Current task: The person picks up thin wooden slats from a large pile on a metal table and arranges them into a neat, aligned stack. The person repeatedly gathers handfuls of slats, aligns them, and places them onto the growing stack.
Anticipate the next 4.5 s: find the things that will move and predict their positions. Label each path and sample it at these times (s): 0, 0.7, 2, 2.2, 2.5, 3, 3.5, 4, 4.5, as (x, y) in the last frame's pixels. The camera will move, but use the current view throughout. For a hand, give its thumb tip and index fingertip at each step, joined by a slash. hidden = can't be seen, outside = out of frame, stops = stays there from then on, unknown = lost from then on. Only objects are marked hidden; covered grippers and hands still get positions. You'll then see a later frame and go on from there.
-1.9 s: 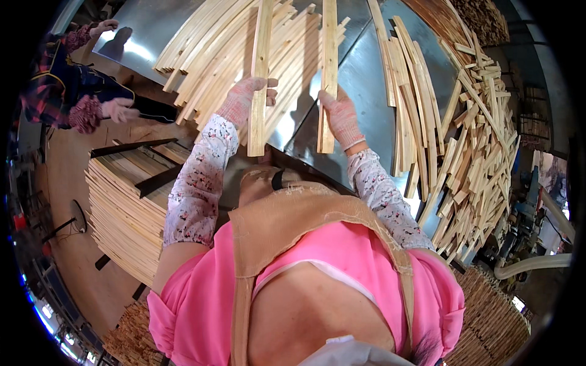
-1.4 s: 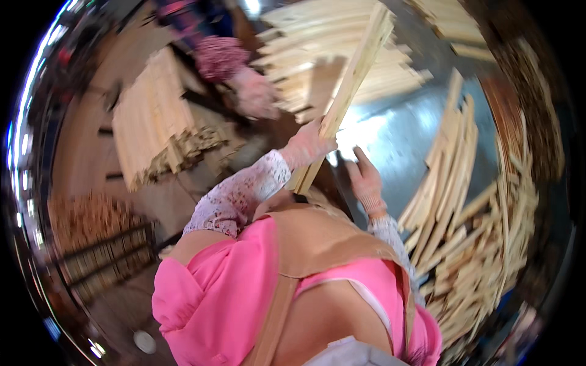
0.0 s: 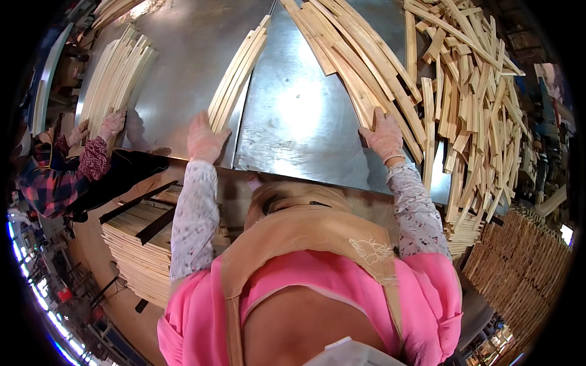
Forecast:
tan wooden slat: hidden (379, 86) (390, 100) (348, 87) (254, 74) hidden hidden hidden hidden
light wooden slat: (428, 133) (428, 133) (428, 133) (428, 133) (429, 122) (247, 97) (250, 91) hidden hidden
tan wooden slat: hidden hidden hidden hidden (381, 78) (381, 78) (387, 81) (267, 69) hidden
knotty wooden slat: hidden hidden hidden hidden hidden hidden hidden (389, 50) (231, 100)
left hand: (219, 129)/(198, 113) (246, 116)/(218, 99) (365, 108)/(363, 113) (331, 109)/(320, 108) (241, 130)/(212, 108) (238, 125)/(211, 109) (318, 119)/(304, 101) (257, 123)/(234, 107) (235, 106)/(227, 85)
right hand: (365, 126)/(377, 113) (267, 114)/(271, 112) (374, 146)/(373, 134) (416, 166)/(429, 159) (413, 175)/(425, 164) (247, 134)/(253, 122) (402, 138)/(402, 131) (385, 81)/(387, 74) (353, 92)/(351, 81)

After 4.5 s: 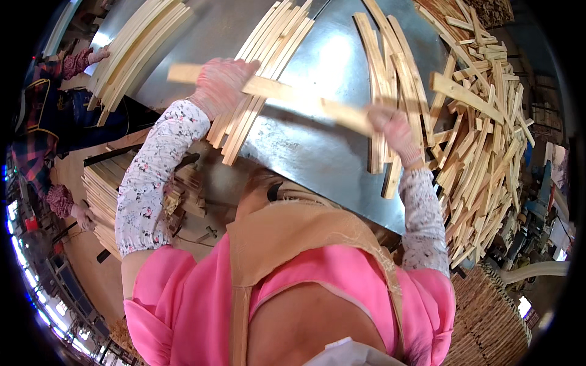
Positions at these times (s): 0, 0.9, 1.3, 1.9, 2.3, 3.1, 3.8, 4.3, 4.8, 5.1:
knotty wooden slat: (252, 85) (209, 64) (216, 53) (244, 36) (255, 55) hidden hidden hidden hidden hidden
long knotty wooden slat: hidden hidden hidden hidden (436, 132) (372, 116) (412, 122) (289, 53) (212, 52) (199, 65)
left hand: (254, 93)/(253, 68) (237, 90)/(225, 79) (200, 102)/(187, 96) (233, 66)/(234, 65) (406, 83)/(383, 51) (272, 122)/(268, 98) (297, 112)/(303, 83) (251, 84)/(245, 77) (191, 79)/(186, 73) (255, 32)/(248, 14)
right hand: (374, 119)/(375, 107) (270, 109)/(283, 98) (321, 167)/(322, 165) (393, 95)/(389, 80) (379, 147)/(378, 134) (361, 113)/(363, 119) (398, 178)/(414, 167) (393, 77)/(399, 62) (328, 92)/(343, 79) (367, 60)/(374, 53)

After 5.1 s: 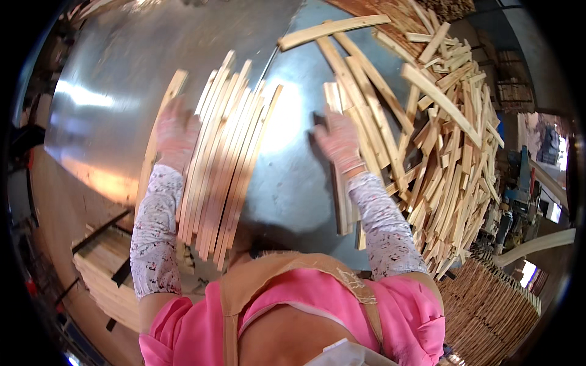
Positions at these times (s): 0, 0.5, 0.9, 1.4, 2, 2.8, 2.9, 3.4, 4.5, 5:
aligned stack of wooden slats: (223, 156) (223, 156) (223, 156) (223, 156) (223, 156) (223, 156) (223, 156) (223, 156) (223, 156) (243, 195)
smooth wooden slat: (333, 27) (351, 25) (406, 112) hidden hidden hidden hidden hidden hidden hidden
wide knotty wooden slat: (444, 101) (413, 106) (433, 123) (410, 138) (287, 192) (276, 274) (289, 258) hidden hidden hidden
small bunch of tan slats: hidden (344, 79) (346, 85) (385, 116) (322, 169) (249, 185) (253, 178) (264, 182) hidden hidden
pair of pale slats: (341, 169) (341, 169) (341, 169) (341, 169) (341, 169) (341, 169) (341, 169) (341, 169) (314, 179) hidden
pair of tan slats: hidden hidden hidden (371, 181) (371, 181) (371, 181) (371, 181) (371, 181) (339, 190) (282, 200)
left hand: (195, 118)/(184, 96) (306, 47)/(302, 30) (345, 137)/(344, 109) (309, 179)/(311, 162) (263, 229)/(250, 208) (250, 257)/(261, 240) (254, 248)/(262, 230) (330, 215)/(319, 186) (310, 214)/(287, 183) (218, 177)/(199, 154)
right hand: (319, 125)/(326, 112) (385, 116)/(390, 106) (363, 140)/(373, 128) (388, 164)/(405, 144) (326, 204)/(310, 203) (257, 228)/(260, 211) (255, 231)/(255, 208) (400, 129)/(402, 126) (338, 176)/(351, 174) (279, 183)/(300, 170)

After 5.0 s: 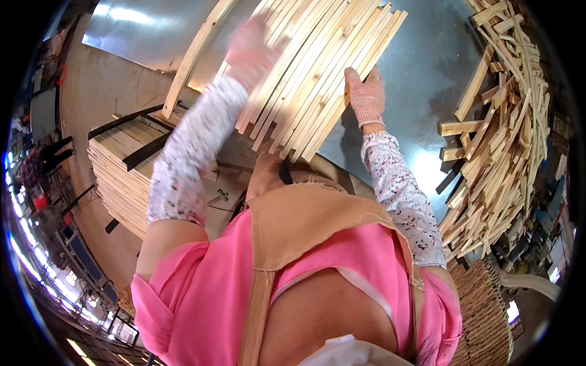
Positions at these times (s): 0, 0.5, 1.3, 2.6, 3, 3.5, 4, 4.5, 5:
aligned stack of wooden slats: (311, 69) (307, 77) outside (223, 8) stops
long knotty wooden slat: (194, 53) (194, 53) hidden outside outside (232, 11) (196, 26) stops
handful of wooden slats: hidden hidden hidden hidden hidden hidden (483, 20) (483, 20) (417, 44)
left hand: (287, 44)/(271, 18) (269, 44)/(259, 24) outside (200, 28)/(185, 20) (170, 7)/(159, 2) (221, 40)/(215, 26) (221, 39)/(196, 17) (327, 61)/(313, 33) (431, 47)/(437, 58)
right hand: (352, 69)/(372, 69) (345, 70)/(369, 66) (485, 77)/(490, 56) (297, 76)/(305, 64) (260, 48)/(276, 47) (222, 46)/(227, 44) (479, 35)/(486, 24) (514, 65)/(515, 64) (437, 52)/(432, 56)

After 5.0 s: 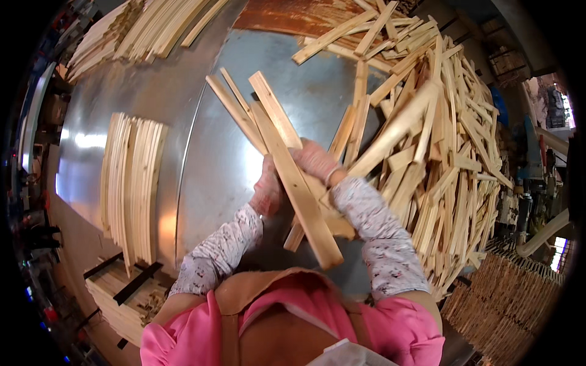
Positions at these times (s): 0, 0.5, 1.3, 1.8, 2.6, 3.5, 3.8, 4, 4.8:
handful of wooden slats: (275, 151) (212, 167) (169, 194) hidden hidden hidden hidden hidden hidden
flat wooden slat: (286, 128) (272, 174) (206, 168) (169, 199) (164, 214) hidden hidden hidden hidden
thin wooden slat: hidden hidden hidden hidden (197, 191) (170, 182) hidden hidden hidden
flat wooden slat: hidden (313, 165) (313, 165) (313, 165) (239, 192) hidden hidden hidden hidden
brown-streaked wooden slat: hidden hidden hidden hidden (260, 123) (260, 123) (293, 92) (320, 93) (220, 179)
few long wooden slats: hidden hidden hidden hidden (333, 183) (333, 183) (322, 182) (322, 187) (258, 175)
left hand: (273, 157)/(292, 157) (211, 185)/(204, 175) (178, 251)/(164, 231) (168, 252)/(154, 236) (202, 250)/(195, 238) (186, 227)/(175, 207) (255, 145)/(252, 125) (266, 128)/(269, 110) (218, 228)/(218, 210)
right hand: (291, 150)/(297, 150) (256, 173)/(261, 160) (179, 195)/(191, 176) (166, 246)/(177, 223) (228, 227)/(242, 204) (225, 209)/(233, 191) (314, 176)/(343, 163) (313, 189)/(338, 178) (243, 198)/(248, 186)

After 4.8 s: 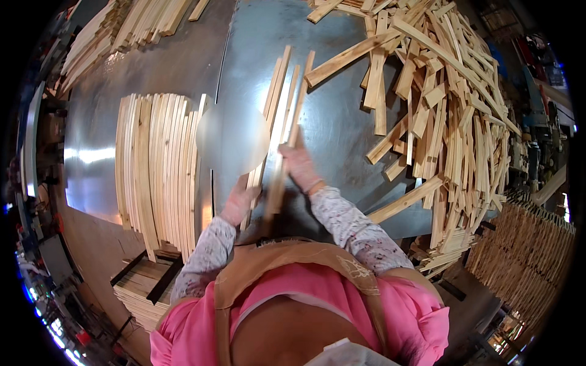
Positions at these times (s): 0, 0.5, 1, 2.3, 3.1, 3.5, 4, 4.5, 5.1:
few long wooden slats: (291, 128) (208, 144) hidden hidden hidden hidden hidden hidden hidden
bundle of wooden slats: hidden (389, 36) (346, 22) (344, 28) (280, 143) (253, 173) (220, 185) hidden hidden
orange-toned wooden slat: hidden (372, 72) (375, 60) (375, 79) (297, 146) (269, 177) (279, 179) (290, 180) (480, 233)
left hand: (259, 189)/(253, 173) (259, 164)/(242, 138) (324, 27)/(320, 15) (318, 60)/(307, 54) (288, 183)/(282, 166) (257, 218)/(244, 198) (232, 239)/(236, 229) (241, 219)/(229, 211) (358, 209)/(354, 187)
right hand: (278, 155)/(281, 144) (311, 116)/(323, 102) (360, 89)/(381, 76) (360, 131)/(382, 113) (288, 184)/(288, 167) (260, 224)/(274, 199) (234, 182)/(245, 158) (286, 163)/(287, 163) (459, 243)/(461, 238)

